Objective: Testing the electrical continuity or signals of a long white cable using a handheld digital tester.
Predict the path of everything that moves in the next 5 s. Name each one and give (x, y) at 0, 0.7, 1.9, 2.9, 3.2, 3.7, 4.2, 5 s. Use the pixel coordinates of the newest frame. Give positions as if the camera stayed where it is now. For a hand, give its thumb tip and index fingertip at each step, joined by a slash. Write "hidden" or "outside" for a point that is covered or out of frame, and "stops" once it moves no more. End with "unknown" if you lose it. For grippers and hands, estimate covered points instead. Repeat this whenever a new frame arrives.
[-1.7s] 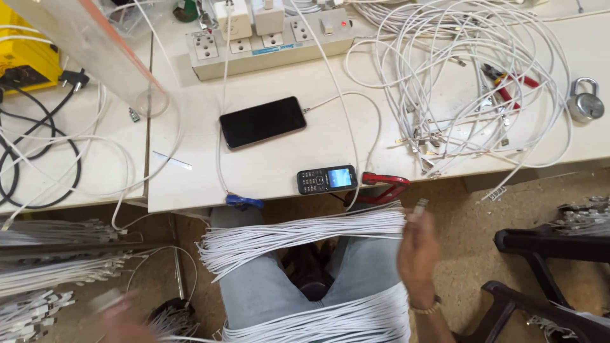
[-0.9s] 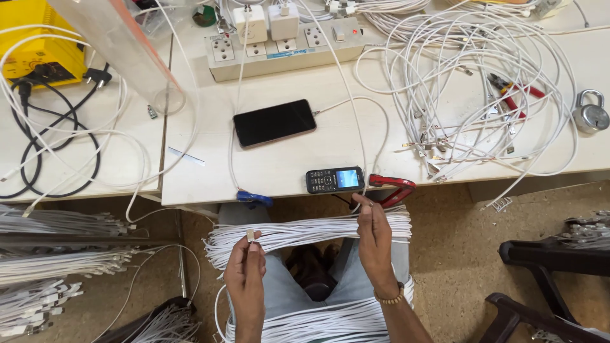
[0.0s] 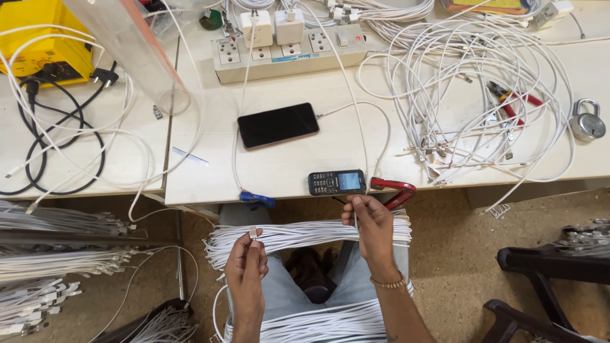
left hand: (255, 244)/(261, 232) (256, 244)/(261, 233) (249, 216)/(256, 209) (244, 208)/(253, 208) (243, 208)/(253, 208) (240, 211)/(252, 211) (248, 239)/(253, 237) (286, 269)/(288, 265)
right hand: (358, 199)/(349, 198) (357, 199)/(352, 197) (360, 195)/(364, 196) (361, 195)/(364, 196) (362, 195)/(365, 195) (361, 201)/(354, 203) (372, 230)/(365, 230) (327, 239)/(322, 247)

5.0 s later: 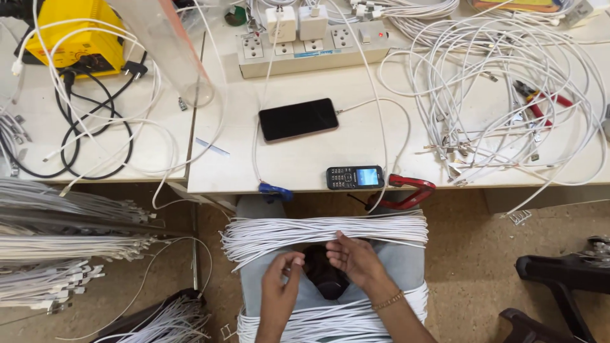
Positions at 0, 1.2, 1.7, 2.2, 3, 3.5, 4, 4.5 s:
white USB cable: (324, 239) (431, 303) (240, 301) (239, 305) (238, 304) (238, 303) (235, 304) (234, 308)
right hand: (340, 234)/(335, 242) (502, 233)/(500, 233) (385, 208)/(373, 204) (381, 198)/(372, 198) (377, 199)/(368, 199) stops

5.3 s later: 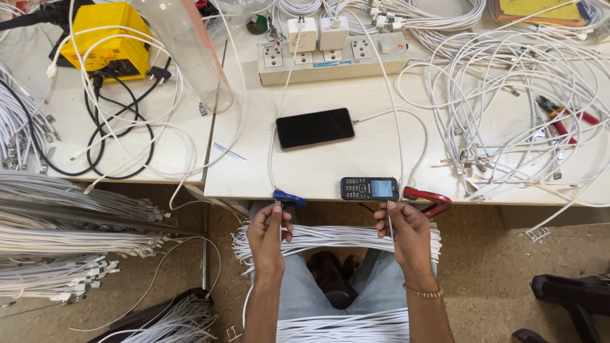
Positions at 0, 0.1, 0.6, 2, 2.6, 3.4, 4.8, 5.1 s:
white USB cable: (245, 307) (244, 306) (246, 305) (249, 309) (250, 310) (339, 328) hidden hidden
white USB cable: hidden hidden hidden hidden hidden hidden (320, 284) (343, 322)
left hand: (278, 208)/(283, 209) (279, 208)/(283, 208) (278, 206)/(282, 206) (277, 202)/(285, 209) (276, 202)/(285, 210) (257, 250)/(257, 248) (127, 298)/(138, 304) (116, 302)/(130, 297)
right hand: (392, 204)/(382, 206) (392, 204)/(382, 207) (392, 204)/(382, 207) (390, 203)/(381, 207) (390, 203)/(381, 207) (430, 251)/(428, 243) (512, 265)/(511, 258) (565, 276)/(554, 268)

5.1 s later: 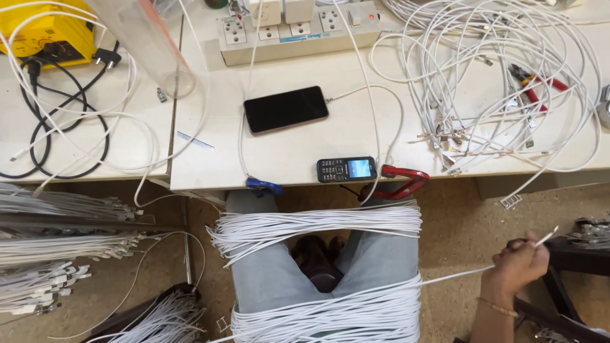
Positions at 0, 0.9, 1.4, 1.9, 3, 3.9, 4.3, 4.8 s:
white USB cable: (324, 305) (221, 293) (222, 293) (222, 296) (255, 230) (225, 298) stops
left hand: (80, 311)/(96, 304) (273, 235)/(274, 222) (265, 221)/(272, 210) (258, 202)/(271, 196) (250, 191)/(264, 192) (251, 191)/(264, 194) (251, 192)/(265, 195) (253, 196)/(266, 200)
right hand: (529, 239)/(520, 232) (367, 190)/(359, 187) (367, 184)/(362, 184) (365, 184)/(359, 188) (367, 179)/(359, 187) (366, 181)/(358, 188) (367, 181)/(358, 189) (366, 190)/(360, 199)

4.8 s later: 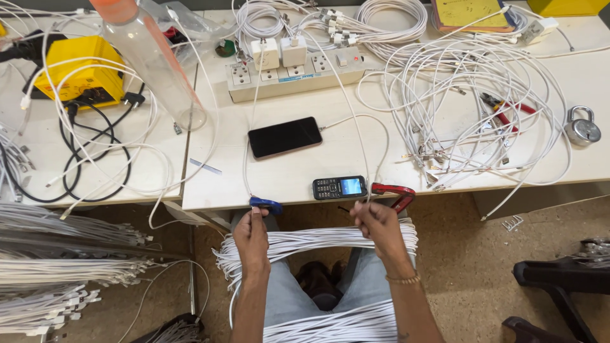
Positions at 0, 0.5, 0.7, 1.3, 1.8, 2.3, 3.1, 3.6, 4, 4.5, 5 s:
white USB cable: hidden hidden hidden (323, 279) (295, 295) (433, 294) (223, 312) stops
left hand: (259, 213)/(270, 217) (194, 305)/(172, 314) (242, 268)/(236, 263) (289, 252)/(310, 251) (89, 327)/outside (79, 323)/(91, 316) (261, 260)/(276, 258) (262, 256)/(276, 254) (262, 248)/(275, 248) (262, 233)/(276, 230) (257, 215)/(269, 213)
right hand: (361, 207)/(357, 215) (443, 251)/(446, 248) (358, 250)/(349, 253) (341, 272)/(338, 281) (474, 247)/(473, 246) (490, 234)/(490, 229) (368, 201)/(357, 202) (359, 203)/(357, 206) stops

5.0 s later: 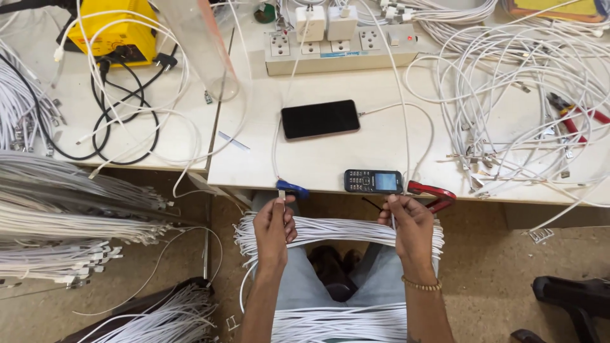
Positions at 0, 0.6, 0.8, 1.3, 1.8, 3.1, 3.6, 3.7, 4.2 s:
white USB cable: hidden hidden hidden hidden hidden hidden (343, 239) (340, 248) (312, 266)
left hand: (281, 201)/(293, 200) (281, 194)/(293, 196) (282, 194)/(294, 196) (281, 194)/(293, 199) (282, 192)/(294, 199) (203, 280)/(185, 277) (304, 256)/(312, 254) (325, 261)/(334, 262) (144, 265)/(147, 284)
right hand: (394, 198)/(388, 201) (394, 197)/(390, 203) (395, 198)/(390, 202) (394, 196)/(387, 200) (394, 195)/(386, 201) (467, 258)/(462, 252) (370, 234)/(363, 242) (372, 243)/(368, 252) (506, 253)/(502, 250)

